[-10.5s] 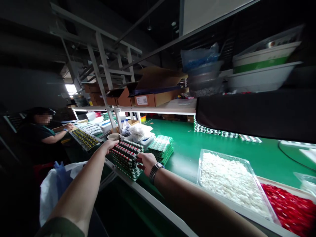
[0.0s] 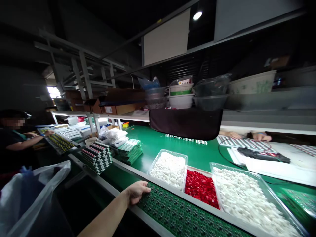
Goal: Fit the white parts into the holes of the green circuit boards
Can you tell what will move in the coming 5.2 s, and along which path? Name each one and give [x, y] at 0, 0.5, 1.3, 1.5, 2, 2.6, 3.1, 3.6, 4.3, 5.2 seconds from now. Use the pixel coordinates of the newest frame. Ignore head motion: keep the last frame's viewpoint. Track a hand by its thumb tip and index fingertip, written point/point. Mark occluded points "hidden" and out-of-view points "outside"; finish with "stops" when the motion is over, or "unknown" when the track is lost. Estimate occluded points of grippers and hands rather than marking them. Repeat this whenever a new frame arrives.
green circuit board: [185, 217] [193, 219] stops
handful of small white parts: hidden hidden hidden [169, 163] [192, 199] [193, 229] [189, 225] stops
handful of small white parts: hidden hidden hidden hidden hidden hidden hidden [169, 164] outside outside
left hand: [155, 192]/[154, 193] [160, 171]/[157, 174] [174, 167]/[172, 166] [173, 163]/[171, 160] [196, 198]/[190, 203] [191, 219]/[186, 220] [181, 209]/[180, 213] [175, 200]/[177, 205] [169, 191]/[168, 192] unknown

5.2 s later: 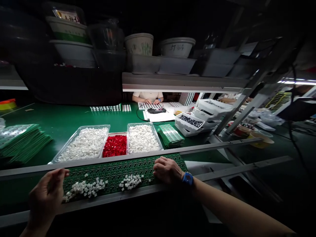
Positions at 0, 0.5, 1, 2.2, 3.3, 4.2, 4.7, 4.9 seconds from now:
handful of small white parts: [159, 171] [167, 172] stops
right hand: [154, 172]/[155, 171] [164, 152]/[163, 153] [117, 171]/[115, 174] [116, 164]/[116, 163] [122, 177]/[116, 179] [119, 174]/[115, 177] [120, 173]/[115, 175] [117, 170]/[115, 171]

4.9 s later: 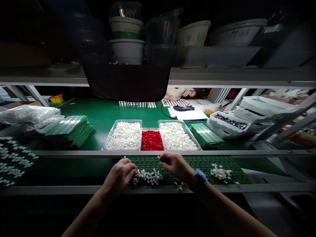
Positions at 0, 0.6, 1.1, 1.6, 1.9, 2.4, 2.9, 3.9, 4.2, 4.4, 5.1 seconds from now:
left hand: [134, 168]/[136, 170] [130, 175]/[132, 174] [124, 176]/[125, 175] [127, 157]/[129, 158] [128, 155]/[130, 158] [139, 170]/[141, 172] [133, 166]/[133, 167] [129, 161]/[131, 161] [132, 156]/[135, 158] [134, 155]/[136, 158] [136, 160]/[140, 160]
right hand: [162, 163]/[159, 164] [155, 156]/[154, 157] [155, 165]/[153, 165] [155, 169]/[152, 172] [155, 168]/[153, 171] [155, 160]/[152, 162] [151, 157]/[150, 158] [140, 173]/[141, 174] [144, 173]/[143, 176] [146, 166]/[144, 168] [152, 162]/[149, 163]

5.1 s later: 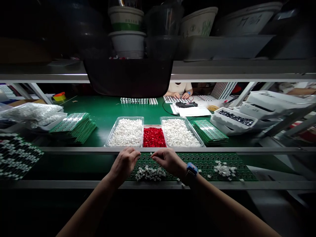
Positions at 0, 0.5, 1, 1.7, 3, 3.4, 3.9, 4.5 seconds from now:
left hand: [138, 156]/[142, 156] [137, 168]/[138, 169] [132, 176]/[134, 175] [131, 178]/[136, 176] [140, 151]/[142, 154] [139, 150]/[141, 154] [140, 151]/[141, 154] [146, 165]/[149, 166]
right hand: [154, 158]/[151, 160] [147, 153]/[145, 154] [147, 153]/[146, 153] [147, 153]/[147, 155] [164, 161]/[160, 163] [167, 162]/[162, 163] [169, 161]/[166, 161] [169, 159]/[168, 159]

